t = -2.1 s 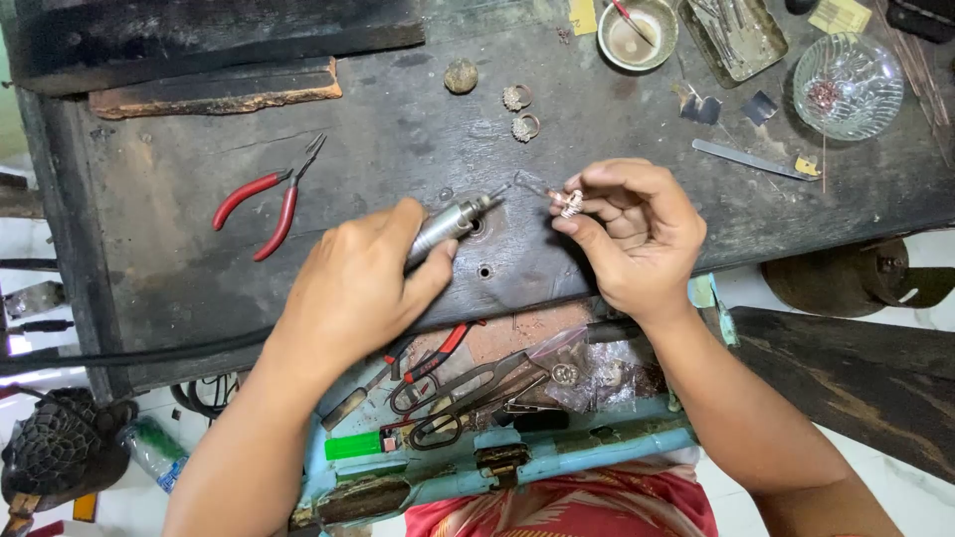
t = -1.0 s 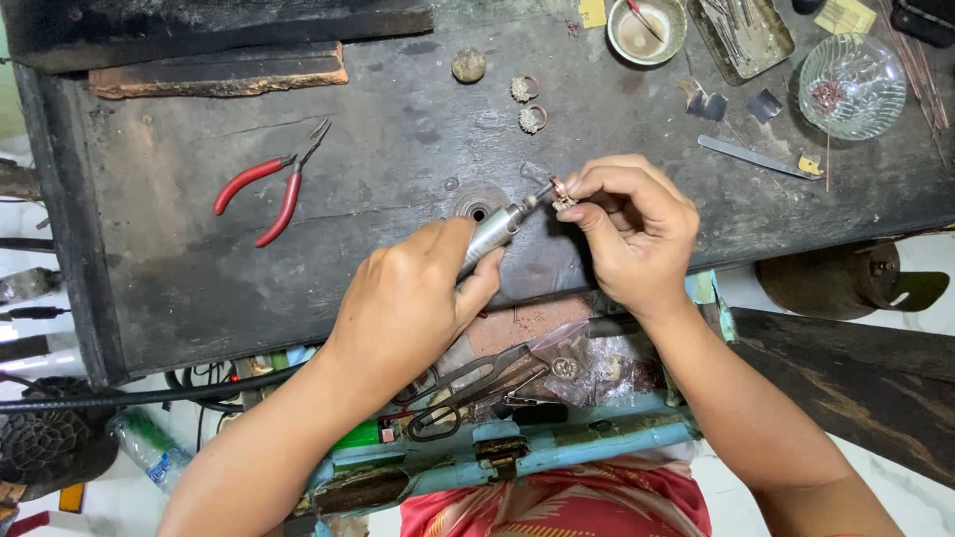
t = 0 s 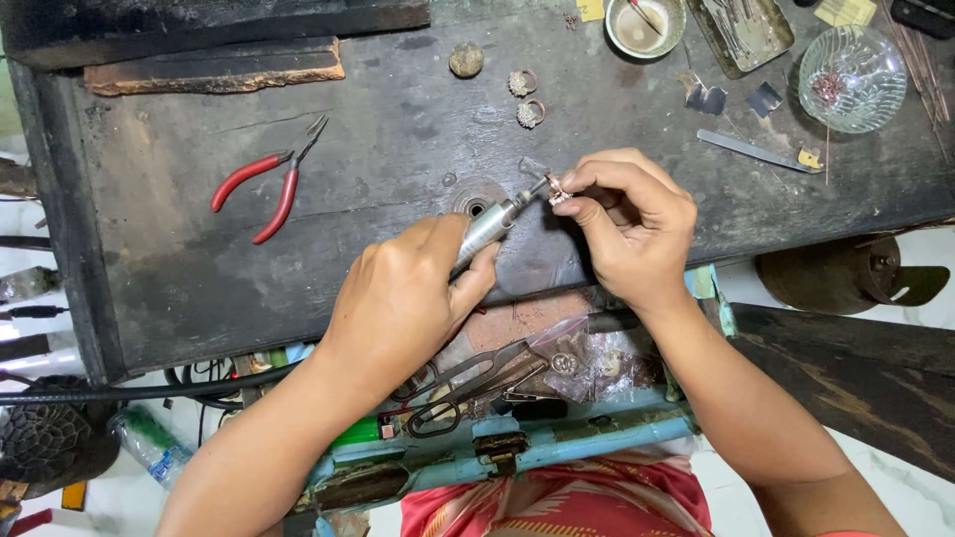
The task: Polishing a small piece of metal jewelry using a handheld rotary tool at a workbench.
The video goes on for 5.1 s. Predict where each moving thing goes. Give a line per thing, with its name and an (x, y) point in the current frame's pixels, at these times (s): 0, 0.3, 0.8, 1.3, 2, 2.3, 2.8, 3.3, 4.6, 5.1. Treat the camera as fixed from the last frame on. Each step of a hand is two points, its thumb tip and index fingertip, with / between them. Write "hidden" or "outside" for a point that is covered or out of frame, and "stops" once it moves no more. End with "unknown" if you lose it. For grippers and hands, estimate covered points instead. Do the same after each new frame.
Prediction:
silver rotary tool handpiece: (482, 230) (480, 232) (480, 232) (483, 234) (448, 206) (449, 203) (471, 226) (465, 215) (456, 203) (457, 202)
left hand: (486, 255)/(461, 242) (484, 254)/(458, 244) (482, 255)/(459, 243) (485, 259)/(461, 244) (459, 222)/(429, 225) (457, 221)/(427, 226) (480, 248)/(458, 237) (472, 242)/(447, 233) (461, 221)/(437, 225) (463, 222)/(439, 225)
right hand: (559, 189)/(567, 188) (558, 189)/(569, 188) (559, 192)/(570, 187) (555, 194)/(568, 190) (590, 183)/(593, 175) (585, 183)/(592, 173) (583, 176)/(588, 167) (576, 185)/(585, 165) (582, 197)/(592, 172) (559, 207)/(579, 196)

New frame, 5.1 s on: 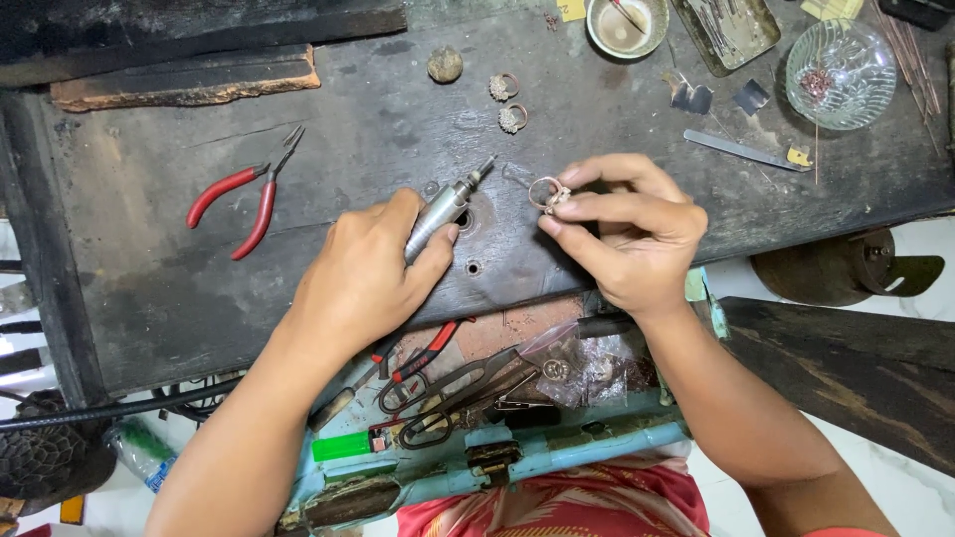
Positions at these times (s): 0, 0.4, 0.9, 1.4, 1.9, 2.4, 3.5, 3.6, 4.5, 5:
silver rotary tool handpiece: (439, 213) (440, 214) (456, 236) (479, 249) (484, 252) (482, 249) (476, 251) (478, 249) (482, 250) (459, 243)
left hand: (446, 234)/(422, 236) (444, 232)/(420, 235) (464, 261)/(444, 252) (486, 278)/(460, 264) (494, 282)/(464, 268) (491, 277)/(463, 269) (484, 279)/(455, 268) (486, 280)/(455, 268) (487, 275)/(466, 257) (468, 269)/(440, 243)
right hand: (542, 217)/(562, 206) (536, 217)/(558, 223) (549, 200)/(568, 176) (546, 207)/(572, 187) (544, 207)/(571, 192) (545, 205)/(574, 198) (551, 207)/(583, 200) (550, 208)/(581, 194) (549, 210)/(576, 198) (541, 214)/(558, 184)

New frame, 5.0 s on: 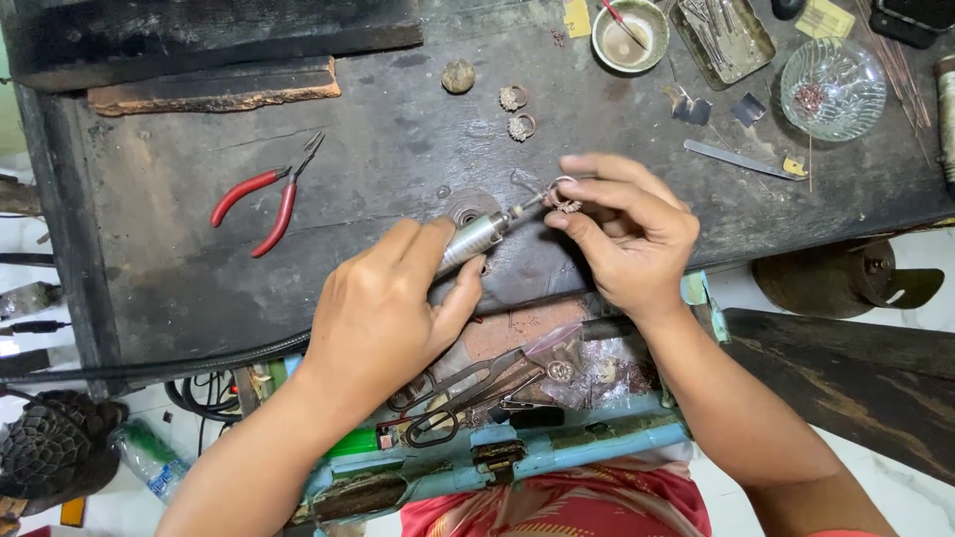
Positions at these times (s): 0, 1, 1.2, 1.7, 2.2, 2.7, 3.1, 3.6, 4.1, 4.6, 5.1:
silver rotary tool handpiece: (470, 240) (479, 251) (480, 251) (479, 251) (477, 248) (461, 243) (473, 256) stops
ornate copper-colored ring: (564, 195) (554, 214) (554, 214) (558, 213) (560, 211) (561, 202) (558, 214) (555, 222) stops
left hand: (478, 265)/(453, 241) (479, 277)/(462, 241) (479, 278)/(464, 245) (476, 277)/(464, 242) (474, 274)/(459, 239) (460, 266)/(443, 237) (472, 281)/(459, 246) (469, 280)/(455, 243) (465, 275)/(449, 246) (472, 287)/(456, 250) (470, 284)/(452, 254)
right hand: (548, 214)/(564, 187) (545, 223)/(570, 231) (547, 223)/(571, 231) (549, 220)/(577, 228) (562, 215)/(576, 214) (553, 227)/(569, 190) (562, 211)/(561, 201) (559, 217)/(559, 210) (558, 214)/(558, 207) (548, 223)/(554, 219) (544, 227)/(560, 214)

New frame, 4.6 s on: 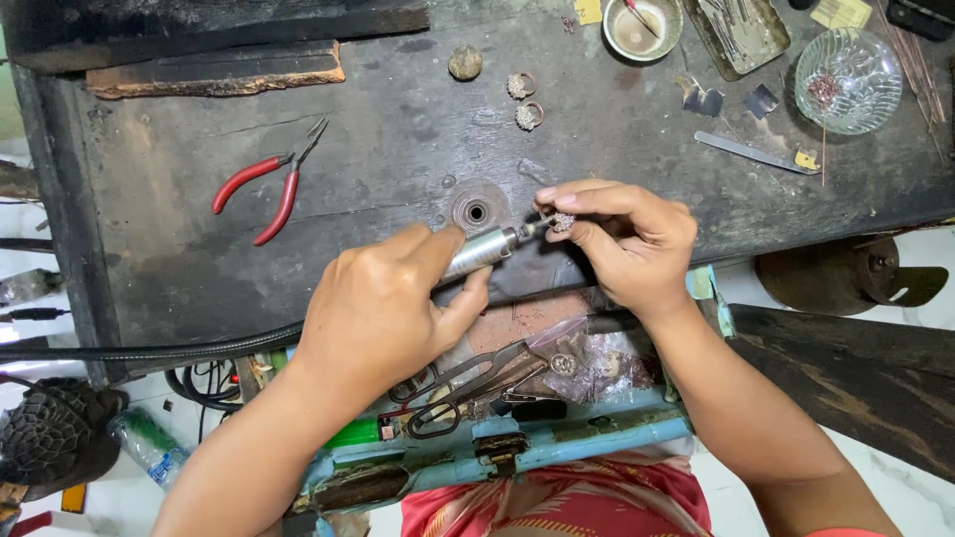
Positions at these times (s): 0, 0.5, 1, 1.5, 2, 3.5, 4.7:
left hand: (477, 278)/(462, 240) (475, 275)/(458, 245) (481, 285)/(461, 253) (474, 279)/(458, 246) (469, 272)/(445, 248) (474, 280)/(447, 261) (469, 278)/(446, 257)
right hand: (556, 214)/(562, 209) (552, 217)/(568, 204) (555, 217)/(573, 205) (559, 215)/(576, 204) (567, 208)/(565, 198) (543, 229)/(554, 202) (544, 233)/(554, 202)

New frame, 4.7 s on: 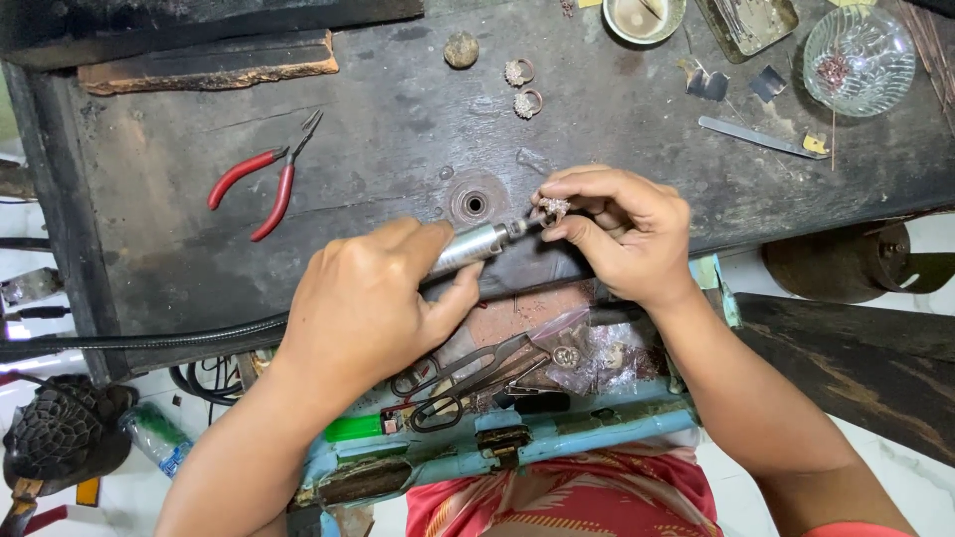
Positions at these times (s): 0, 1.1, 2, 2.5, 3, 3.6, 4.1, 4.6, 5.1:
left hand: (468, 271)/(444, 250) (462, 270)/(432, 253) (469, 274)/(439, 257) (463, 271)/(432, 257) (467, 271)/(439, 254) (464, 273)/(432, 261) (467, 275)/(441, 256) (459, 268)/(426, 261) (461, 275)/(426, 265)

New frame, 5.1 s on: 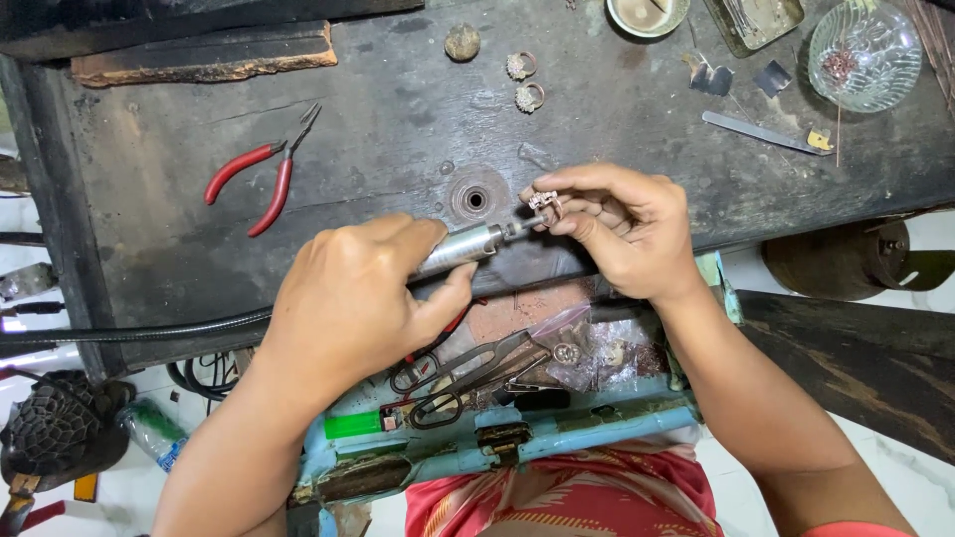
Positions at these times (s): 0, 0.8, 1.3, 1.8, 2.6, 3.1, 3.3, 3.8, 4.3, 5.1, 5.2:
silver rotary tool handpiece: (460, 248) (450, 253) (461, 251) (440, 243) (429, 220) (468, 224) (477, 228) (483, 231) (489, 228) stops
ornate copper-colored ring: (546, 206) (544, 206) (544, 213) (546, 208) (550, 198) (560, 177) (559, 181) (561, 178) (562, 178) stops
left hand: (460, 271)/(426, 261) (450, 279)/(415, 266) (462, 277)/(423, 265) (439, 265)/(413, 256) (431, 241)/(405, 224) (469, 248)/(436, 239) (479, 256)/(455, 232) (484, 258)/(461, 230) (492, 256)/(461, 241) (505, 261)/(469, 251) (502, 256)/(465, 249)
right hand: (551, 215)/(544, 184) (551, 215)/(548, 186) (544, 229)/(548, 195) (550, 218)/(547, 186) (547, 201)/(553, 188) (559, 189)/(575, 179) (560, 191)/(580, 189) (564, 192)/(583, 188) (564, 193)/(586, 190) (565, 186)/(593, 198) (565, 185)/(593, 200)

